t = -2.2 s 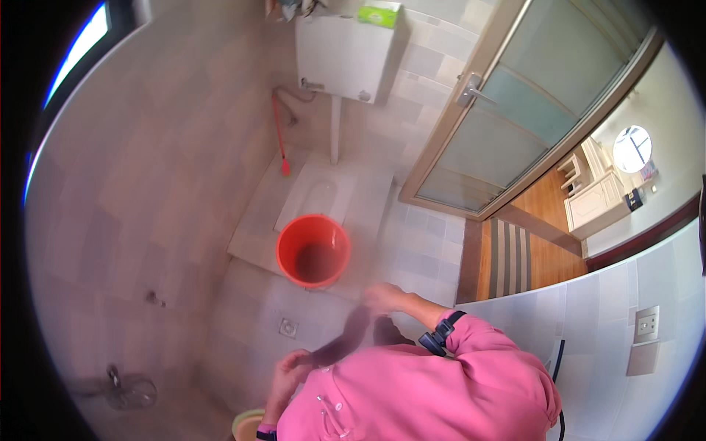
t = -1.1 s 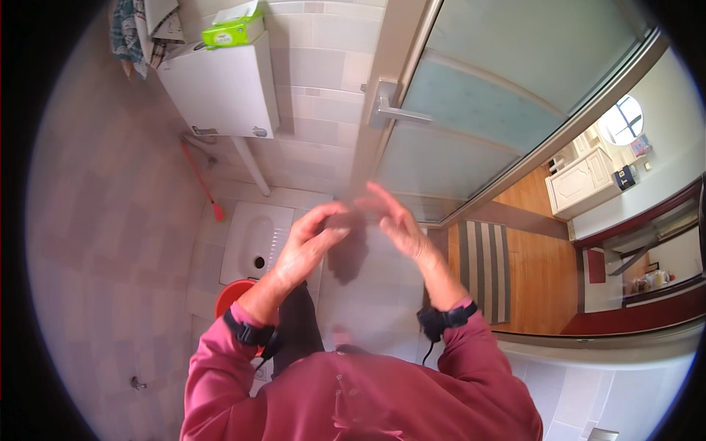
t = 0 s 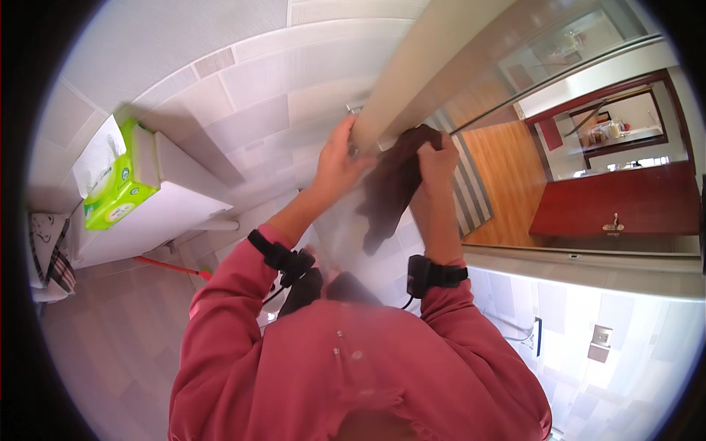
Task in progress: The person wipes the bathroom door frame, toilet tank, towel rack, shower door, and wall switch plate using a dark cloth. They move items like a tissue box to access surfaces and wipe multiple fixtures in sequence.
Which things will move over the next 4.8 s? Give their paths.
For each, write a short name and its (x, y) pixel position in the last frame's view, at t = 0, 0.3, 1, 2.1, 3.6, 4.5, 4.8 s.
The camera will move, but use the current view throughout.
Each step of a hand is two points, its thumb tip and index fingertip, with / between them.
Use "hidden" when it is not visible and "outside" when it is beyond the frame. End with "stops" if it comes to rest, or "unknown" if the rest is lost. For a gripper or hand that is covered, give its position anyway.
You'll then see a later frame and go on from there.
dark brown cloth: (392, 185) (376, 169) (378, 171) (389, 255) (437, 242) (435, 245) (404, 244)
frosted glass door: (469, 72) (450, 92) (469, 109) (474, 170) (506, 198) (524, 203) (524, 203)
left hand: (374, 159)/(357, 115) (366, 152)/(359, 117) (361, 158)/(358, 126) (388, 198)/(400, 161) (398, 229)/(416, 181) (356, 211)/(349, 173) (165, 196)/(99, 207)
right hand: (420, 141)/(424, 135) (394, 152)/(401, 138) (394, 169)/(402, 155) (396, 248)/(393, 241) (439, 266)/(446, 244) (457, 237)/(458, 225) (403, 257)/(400, 239)

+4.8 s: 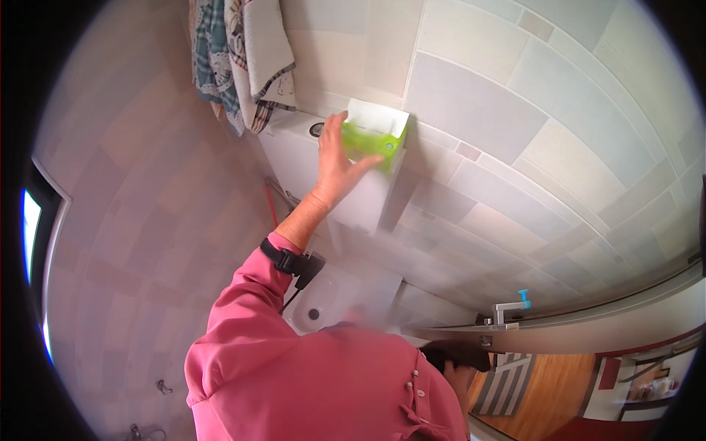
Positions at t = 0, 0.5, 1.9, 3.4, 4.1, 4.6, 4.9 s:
dark brown cloth: (455, 355) (421, 328) (293, 138) (293, 149) (286, 145) (305, 136) (311, 136)
green tissue pack: (373, 137) (368, 131) (249, 94) (244, 96) (246, 97) (249, 96) (254, 93)
left hand: (380, 159)/(343, 113) (381, 154)/(346, 110) (237, 86)/(238, 73) (228, 92)/(231, 79) (229, 94)/(234, 77) (230, 92)/(236, 77) (237, 89)/(243, 74)
right hand: (446, 362)/(455, 350) (429, 335)/(436, 322) (282, 117)/(284, 96) (291, 141)/(306, 117) (279, 129)/(279, 114) (291, 141)/(285, 121) (304, 142)/(298, 124)

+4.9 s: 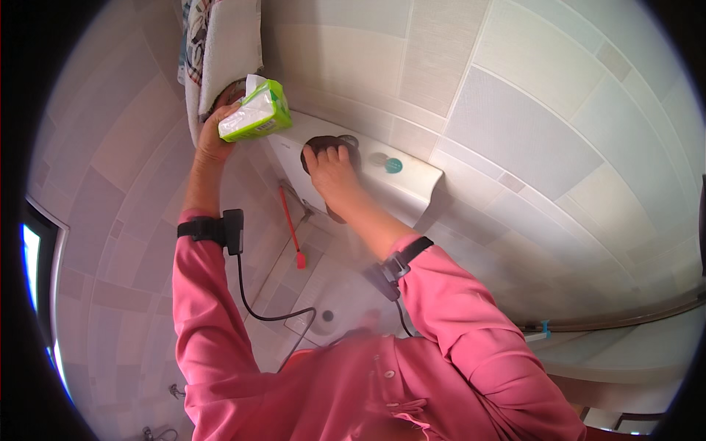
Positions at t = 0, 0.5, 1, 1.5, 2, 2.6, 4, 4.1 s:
dark brown cloth: (328, 160) (388, 194) (344, 191) (394, 205) (423, 197) (375, 179) (367, 196) (371, 198)
left hand: (234, 107)/(240, 86) (237, 106)/(240, 87) (247, 108)/(255, 107) (246, 106)/(256, 106) (250, 108)/(256, 94) (252, 111)/(260, 99) (241, 115)/(253, 109) (241, 116)/(253, 110)
right hand: (319, 166)/(311, 146) (370, 184)/(366, 156) (341, 179)/(354, 138) (395, 205)/(421, 159) (419, 202)/(429, 161) (345, 164)/(350, 135) (352, 171)/(372, 143) (359, 172)/(380, 145)

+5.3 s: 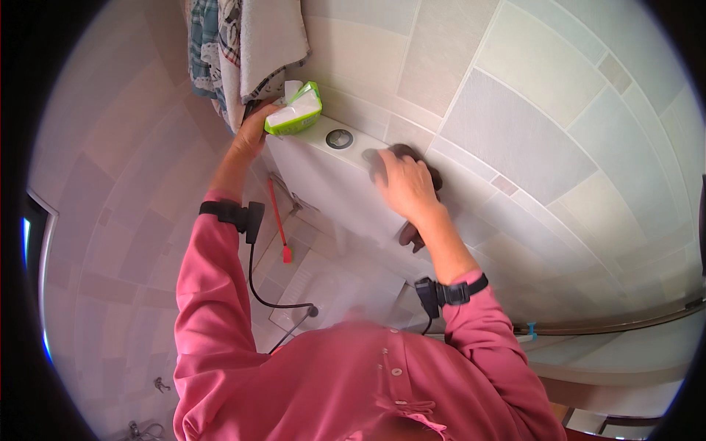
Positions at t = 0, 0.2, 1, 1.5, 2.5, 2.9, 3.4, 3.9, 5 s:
dark brown cloth: (408, 176) (403, 179) (397, 181) (383, 183) (380, 204) (379, 205) (381, 200) stops
left hand: (276, 105)/(283, 102) (278, 105)/(285, 102) (276, 112)/(283, 105) (300, 126)/(287, 113) unknown
right hand: (380, 175)/(383, 154) (374, 175)/(376, 152) (355, 173)/(347, 155) (350, 169)/(358, 151) (371, 181)/(386, 164) (368, 179)/(383, 165) (370, 176)/(385, 161) (374, 173)/(387, 158) (378, 180)/(389, 162)

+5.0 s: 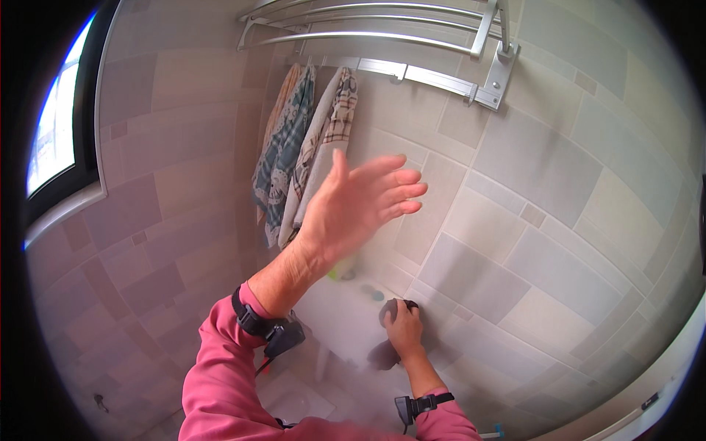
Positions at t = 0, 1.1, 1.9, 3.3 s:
dark brown cloth: (392, 332) outside (308, 10) (220, 36)
left hand: (342, 156)/(399, 162) outside outside outside/(225, 8)
right hand: (388, 315)/(398, 302) (366, 310)/(361, 298) (389, 320)/(389, 315) (391, 324)/(392, 320)

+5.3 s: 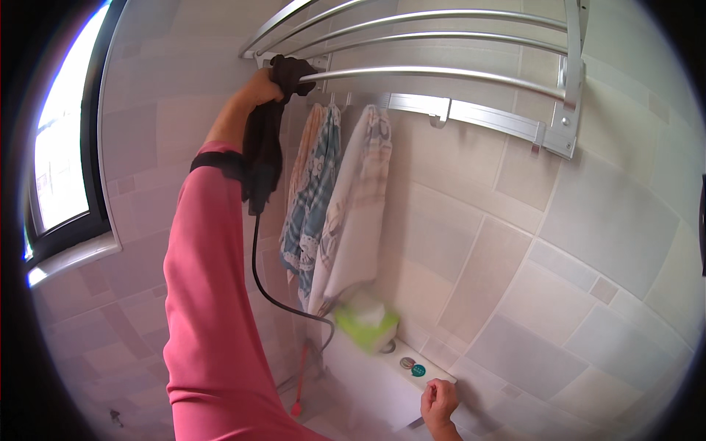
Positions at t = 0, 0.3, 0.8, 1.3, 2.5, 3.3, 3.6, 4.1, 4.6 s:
dark brown cloth: (270, 116) (276, 113) (337, 118) (445, 151) (261, 111) (305, 155) (287, 129) (330, 93) (357, 87)
left hand: (280, 99)/(283, 88) (288, 97)/(290, 86) (360, 92)/(364, 79) (460, 105)/(473, 75) (266, 95)/(262, 85) (306, 110)/(309, 102) (280, 105)/(278, 106) (325, 88)/(319, 86) (355, 81)/(360, 78)

